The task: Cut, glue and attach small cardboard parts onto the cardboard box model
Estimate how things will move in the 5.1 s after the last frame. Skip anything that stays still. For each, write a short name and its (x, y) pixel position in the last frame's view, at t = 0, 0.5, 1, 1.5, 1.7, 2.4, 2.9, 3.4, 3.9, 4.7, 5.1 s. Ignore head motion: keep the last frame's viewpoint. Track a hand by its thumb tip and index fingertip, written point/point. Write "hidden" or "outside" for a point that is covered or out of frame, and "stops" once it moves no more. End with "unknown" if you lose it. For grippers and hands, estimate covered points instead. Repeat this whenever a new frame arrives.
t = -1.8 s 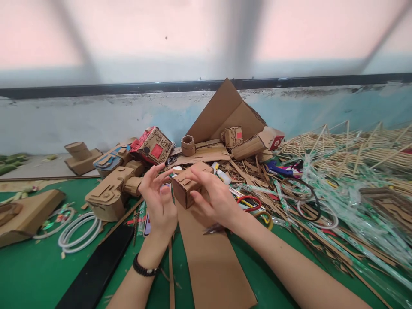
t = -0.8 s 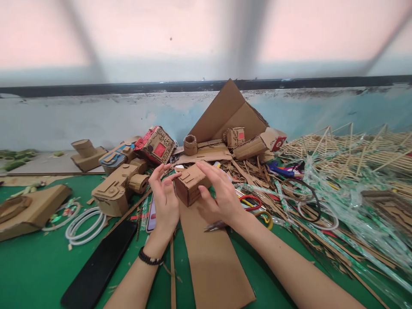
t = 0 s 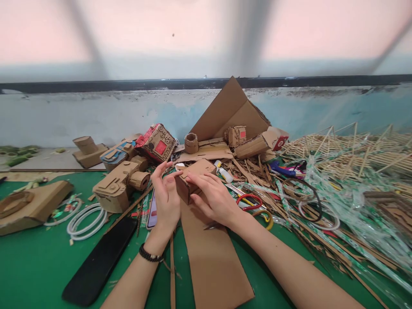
cardboard box model: (194, 178) (194, 180) (196, 180) (210, 183) stops
left hand: (170, 177)/(168, 165) (171, 177)/(169, 165) (171, 176)/(169, 165) (172, 177)/(171, 166) (175, 176)/(173, 166) (170, 178)/(170, 164) (146, 139)/(175, 118) (165, 114)/(200, 98) (183, 127)/(212, 111) (171, 123)/(198, 110) (180, 126)/(206, 116)
right hand: (194, 196)/(187, 177) (195, 197)/(187, 178) (197, 195)/(190, 175) (225, 167)/(223, 149) (232, 163)/(229, 148) (253, 151)/(240, 147) (218, 205)/(184, 183) (225, 188)/(203, 169) (224, 189)/(216, 159) (220, 186)/(212, 159) (220, 189)/(204, 165)

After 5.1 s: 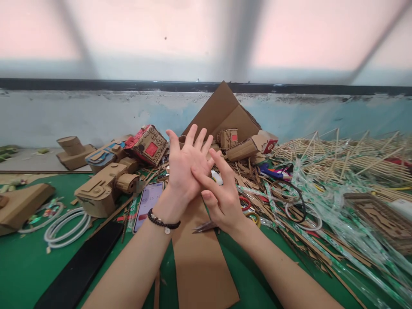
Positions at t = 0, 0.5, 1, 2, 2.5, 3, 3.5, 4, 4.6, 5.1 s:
left hand: (167, 128)/(195, 119) (164, 125)/(194, 115) (172, 129)/(199, 120) (171, 129)/(196, 123) (193, 132)/(222, 131) (214, 138)/(226, 141) (223, 165)/(225, 163) (220, 159)/(219, 161) (214, 150)/(209, 154) (215, 151)/(207, 153)
right hand: (206, 192)/(191, 168) (207, 189)/(192, 167) (207, 187)/(195, 163) (212, 179)/(197, 164) (215, 169)/(213, 165) (218, 168)/(219, 172) (224, 160)/(221, 162) (228, 158)/(217, 161) stops

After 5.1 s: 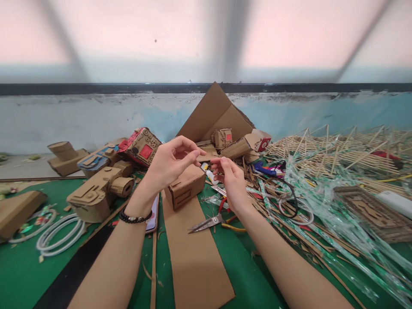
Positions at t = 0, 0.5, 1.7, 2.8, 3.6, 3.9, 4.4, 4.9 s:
left hand: (205, 153)/(198, 154) (208, 156)/(200, 157) (211, 180)/(214, 175) (213, 169)/(215, 174) (145, 266)/(146, 235) (137, 267)/(140, 262) (193, 212)/(199, 208) (194, 196)/(194, 196)
right hand: (222, 158)/(211, 162) (221, 159)/(210, 163) (219, 159)/(207, 166) (216, 161)/(207, 170) (231, 152)/(218, 158) (232, 168)/(221, 173) (208, 206)/(202, 189) (215, 202)/(218, 166)

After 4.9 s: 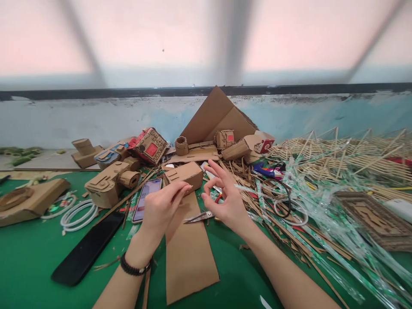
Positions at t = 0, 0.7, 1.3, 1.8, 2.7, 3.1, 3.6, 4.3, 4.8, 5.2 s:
cardboard box model: (185, 177) (185, 177) (185, 177) (185, 177) (185, 177) (168, 178) (167, 175) (171, 177) stops
left hand: (187, 188)/(188, 189) (196, 194)/(194, 193) (197, 199)/(198, 202) (183, 178)/(188, 169) (179, 186)/(173, 169) (176, 190)/(172, 169) stops
right hand: (205, 194)/(209, 162) (199, 195)/(198, 194) (200, 196)/(195, 185) (223, 172)/(225, 155) (218, 178)/(213, 173) (177, 189)/(173, 176) (174, 190)/(170, 178) (177, 189)/(171, 179) stops

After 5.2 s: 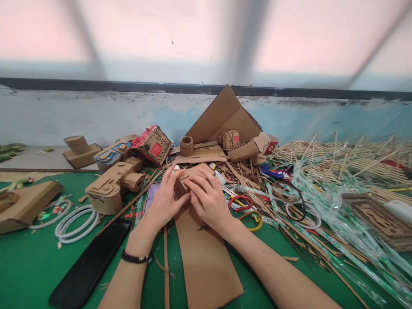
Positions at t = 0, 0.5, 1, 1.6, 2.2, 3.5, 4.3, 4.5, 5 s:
cardboard box model: (191, 179) (193, 182) (193, 183) (197, 183) (196, 183) (237, 161) (247, 155) (214, 175) (201, 191)
long curved cardboard strip: hidden hidden hidden hidden hidden (202, 199) (168, 174) (161, 168) (167, 168)
left hand: (187, 192)/(186, 171) (189, 191)/(187, 174) (189, 190)/(187, 174) (165, 174)/(166, 174) (174, 177)/(168, 166) (203, 194)/(204, 202) (113, 173)/(134, 186) (107, 174)/(131, 184) (121, 172)/(133, 186)
right hand: (194, 192)/(185, 181) (207, 187)/(203, 169) (211, 184)/(205, 171) (222, 175)/(220, 182) (214, 178)/(216, 167) (254, 158)/(262, 145) (265, 156)/(272, 141) (223, 179)/(234, 150) (211, 183)/(216, 158)

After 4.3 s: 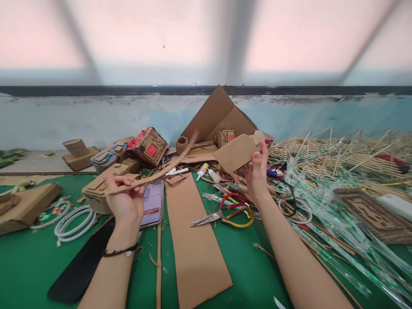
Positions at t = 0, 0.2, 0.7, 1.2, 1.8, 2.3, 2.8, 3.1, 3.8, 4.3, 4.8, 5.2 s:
cardboard box model: (236, 153) (203, 173) (191, 189) (196, 177) stops
long curved cardboard strip: (161, 173) (154, 167) (160, 167) (200, 178) (191, 189) (197, 197) (195, 220) (174, 262) (168, 258) (167, 252) (166, 253) (169, 254)
left hand: (107, 173)/(127, 185) (101, 174)/(124, 184) (115, 172)/(126, 185) (157, 172)/(155, 194) (153, 167)/(161, 185) (167, 173)/(171, 179) (165, 171)/(170, 179) (181, 184)/(184, 182) (186, 185)/(187, 187) (200, 193)/(197, 187) (202, 194)/(194, 191) (204, 194)/(197, 189)
right hand: (253, 153)/(262, 139) (212, 176)/(224, 149) (201, 181)/(207, 157) (217, 177)/(213, 156) (214, 187)/(203, 186) (214, 180)/(205, 176) (211, 180)/(200, 196) (192, 191)/(189, 190) (189, 196)/(191, 195) (205, 174)/(209, 187) (199, 184)/(200, 186) (198, 186)/(202, 193)

